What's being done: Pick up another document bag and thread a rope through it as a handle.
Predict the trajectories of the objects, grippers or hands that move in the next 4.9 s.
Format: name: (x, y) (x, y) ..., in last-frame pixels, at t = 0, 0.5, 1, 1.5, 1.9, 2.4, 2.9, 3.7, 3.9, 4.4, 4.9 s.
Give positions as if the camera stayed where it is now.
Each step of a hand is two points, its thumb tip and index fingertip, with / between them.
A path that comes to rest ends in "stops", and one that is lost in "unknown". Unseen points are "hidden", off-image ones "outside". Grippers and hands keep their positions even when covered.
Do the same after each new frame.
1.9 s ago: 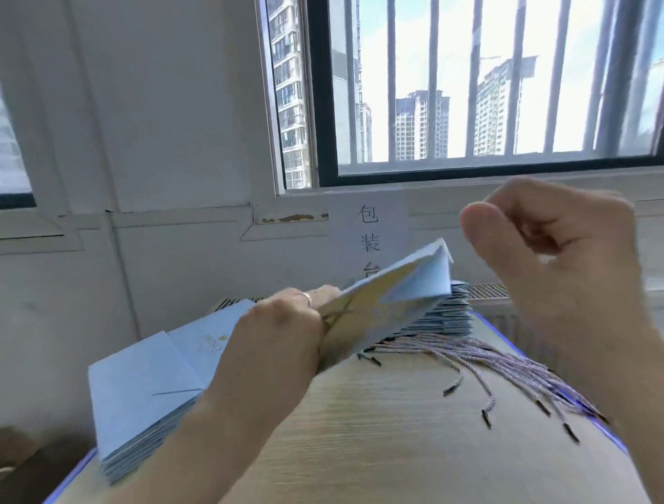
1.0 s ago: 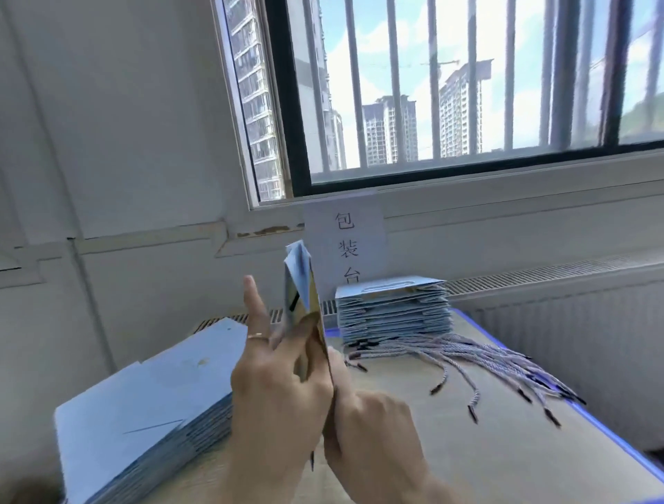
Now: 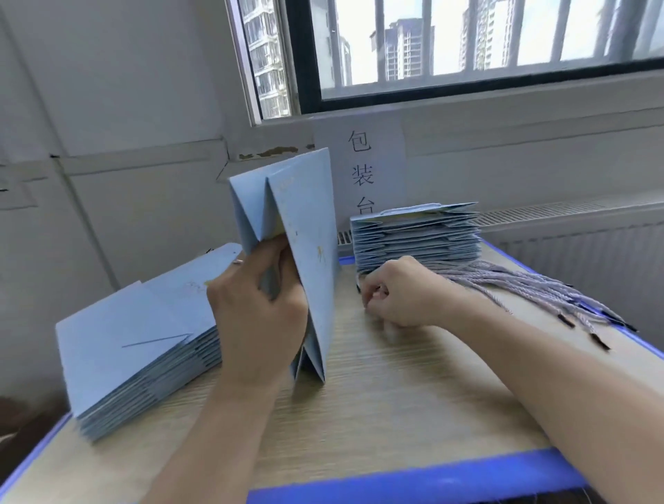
light blue paper bag: (301, 255) (308, 253) (310, 251) (306, 253) (313, 254) (317, 253) (323, 267) (319, 251) (318, 249) (311, 252) (313, 252)
twisted rope with black tips: (415, 281) (361, 303) (346, 358) (387, 302) (400, 281) (391, 262) (399, 291) (378, 274) (380, 272) (381, 273) (377, 264)
left hand: (288, 257)/(309, 249) (298, 239)/(320, 251) (289, 240)/(313, 269) (276, 236)/(303, 261) (284, 231)/(313, 240) (298, 231)/(318, 229) (311, 235)/(329, 226) (310, 276)/(320, 285) (307, 294)/(320, 301) (316, 312)/(308, 322) (332, 317)/(350, 307)
right hand: (376, 296)/(364, 305) (358, 255)/(353, 253) (350, 342)/(330, 340) (356, 293)/(352, 292) (351, 243)/(351, 256) (336, 237)/(330, 248) (343, 246)/(357, 274) (349, 287)/(385, 295) (371, 279)/(407, 296) (371, 297)/(359, 305) (353, 308)/(352, 312)

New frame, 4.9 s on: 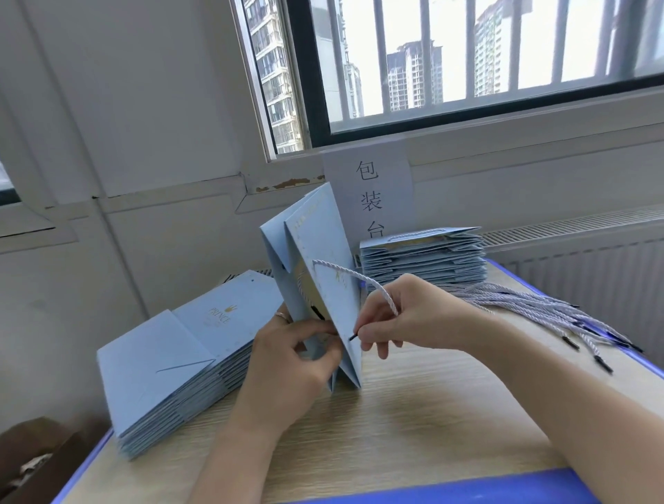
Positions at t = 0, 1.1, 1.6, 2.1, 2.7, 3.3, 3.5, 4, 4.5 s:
light blue paper bag: (322, 283) (347, 282) (343, 277) (344, 275) (352, 270) (336, 274) (335, 274) (326, 276) (332, 274)
twisted rope with black tips: (382, 291) (397, 284) (391, 282) (393, 279) (396, 268) (356, 280) stops
left hand: (341, 342)/(355, 334) (360, 362)/(371, 364) (358, 343)/(369, 355) (358, 354)/(362, 338) (362, 294)/(368, 269) (348, 323)/(353, 338) (336, 338)/(350, 341) (330, 324)/(341, 327) (331, 283)/(339, 287)
right hand: (360, 333)/(360, 337) (348, 324)/(355, 236) (345, 324)/(353, 239) (348, 322)/(356, 234) (356, 315)/(360, 246) (352, 322)/(355, 250) (340, 326)/(366, 259) (354, 318)/(381, 337) (360, 320)/(384, 340)

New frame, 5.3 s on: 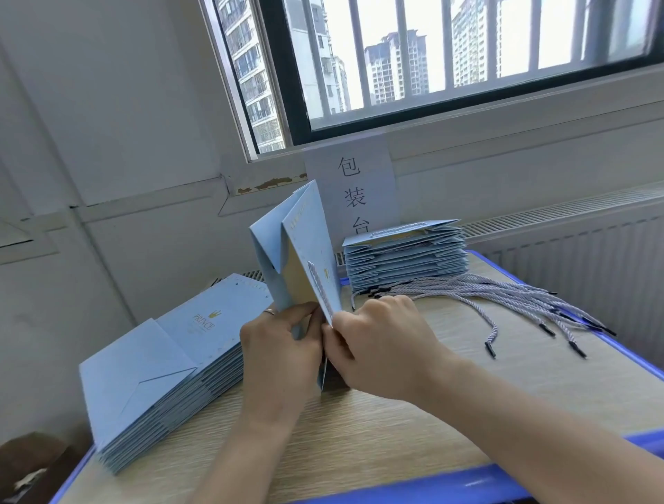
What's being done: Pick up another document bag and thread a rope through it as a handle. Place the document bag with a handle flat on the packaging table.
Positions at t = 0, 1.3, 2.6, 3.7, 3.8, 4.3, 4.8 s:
light blue paper bag: (305, 279) (314, 277) (291, 252) (385, 216) (388, 224) (389, 233) (390, 239)
twisted rope with black tips: (321, 291) (327, 296) (302, 290) (392, 226) (394, 230) (398, 245) (401, 254)
left hand: (315, 314)/(327, 330) (327, 327)/(322, 349) (212, 293)/(228, 307) (343, 235)/(334, 249) (344, 236)/(339, 254) (361, 243)/(360, 241) (383, 250)/(363, 255)
right hand: (333, 331)/(364, 347) (338, 363)/(377, 369) (373, 282)/(369, 295) (442, 207)/(452, 222) (445, 216)/(459, 227) (434, 228)/(442, 247) (405, 248)/(433, 247)

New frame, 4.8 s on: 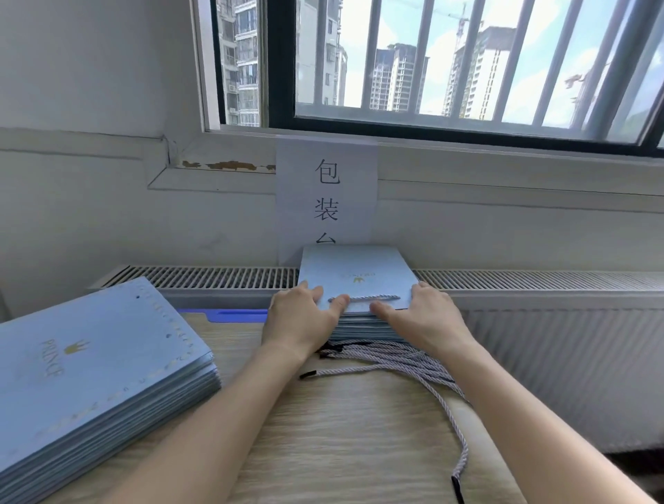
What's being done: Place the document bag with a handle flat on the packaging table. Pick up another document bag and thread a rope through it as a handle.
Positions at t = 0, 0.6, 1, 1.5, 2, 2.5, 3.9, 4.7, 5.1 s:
light blue paper bag: (36, 372) (36, 372) (36, 372) (36, 372) (36, 372) (36, 372) (36, 372) (137, 295) (195, 270)
twisted rope with black tips: (365, 298) (360, 298) (363, 298) (363, 297) (364, 293) (364, 295) (363, 275) (363, 275) hidden
twisted rope with black tips: (394, 368) (394, 368) (394, 368) (394, 368) (394, 368) (394, 368) (384, 385) (388, 403) (358, 440)
left hand: (346, 293)/(320, 288) (340, 292)/(321, 291) (316, 290)/(326, 311) (304, 286)/(304, 279) (301, 285)/(301, 290) (302, 285)/(302, 269) (215, 379)/(196, 327) (186, 371)/(255, 329) (183, 317)/(231, 318)
right hand: (372, 296)/(404, 299) (369, 290)/(407, 303) (400, 291)/(417, 320) (419, 298)/(413, 290) (425, 296)/(421, 290) (422, 292)/(418, 282) (326, 369)/(306, 354) (351, 332)/(341, 343) (269, 399)/(250, 396)

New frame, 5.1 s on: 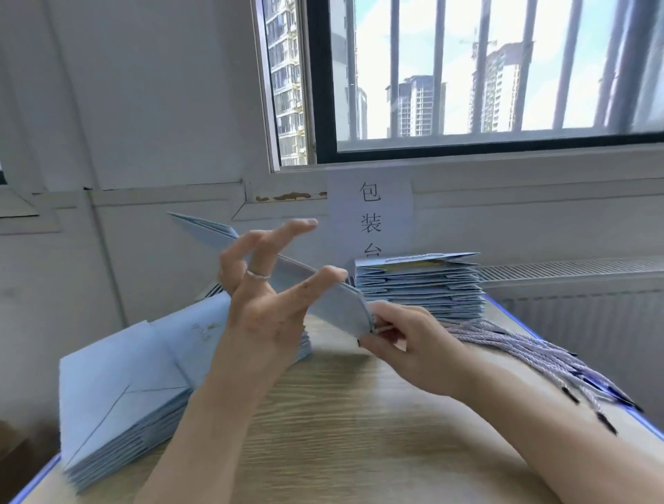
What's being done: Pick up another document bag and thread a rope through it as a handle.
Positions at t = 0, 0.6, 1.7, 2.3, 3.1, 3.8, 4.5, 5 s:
light blue paper bag: (280, 272) (321, 331) (313, 318) (325, 317) (332, 315) (324, 309) (314, 306) (311, 307)
twisted rope with black tips: (425, 348) (410, 372) (398, 376) (403, 326) (391, 314) (414, 289) (381, 316) (371, 317)
left hand: (304, 275)/(342, 261) (357, 281)/(331, 220) (307, 299)/(314, 324) (328, 295)/(341, 276) (338, 304)/(348, 283) (327, 340)/(334, 357) (327, 378)/(355, 376) (334, 377)/(357, 376)
right hand: (358, 335)/(349, 323) (323, 355)/(346, 353) (325, 348)/(357, 371) (361, 285)/(361, 300) (350, 302)/(349, 293) (414, 267)/(401, 340) (367, 370)/(360, 378) (360, 376)/(368, 373)

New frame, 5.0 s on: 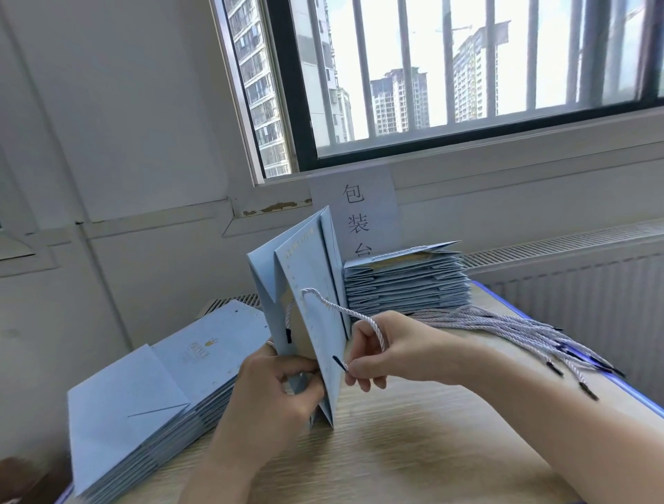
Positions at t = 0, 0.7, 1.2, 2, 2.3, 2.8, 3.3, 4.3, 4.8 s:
light blue paper bag: (306, 312) (309, 311) (309, 314) (310, 313) (311, 312) (319, 308) stops
twisted rope with black tips: (358, 316) (356, 320) (355, 316) (354, 311) (355, 308) (365, 309) (364, 312) (358, 301) (352, 302)
left hand: (326, 377)/(345, 373) (326, 376)/(349, 374) (328, 375)/(348, 372) (327, 377)/(348, 370) (328, 380)/(347, 377) (332, 396)/(328, 402) (339, 387)/(342, 378) (344, 377)/(337, 363) (315, 349)/(325, 343)
right hand: (351, 373)/(357, 370) (354, 377)/(351, 377) (350, 370)/(348, 371) (339, 361)/(339, 365) (334, 361)/(341, 353) (342, 382)/(342, 346) (343, 378)/(339, 333) (324, 352)/(349, 285) (338, 334)/(371, 358)

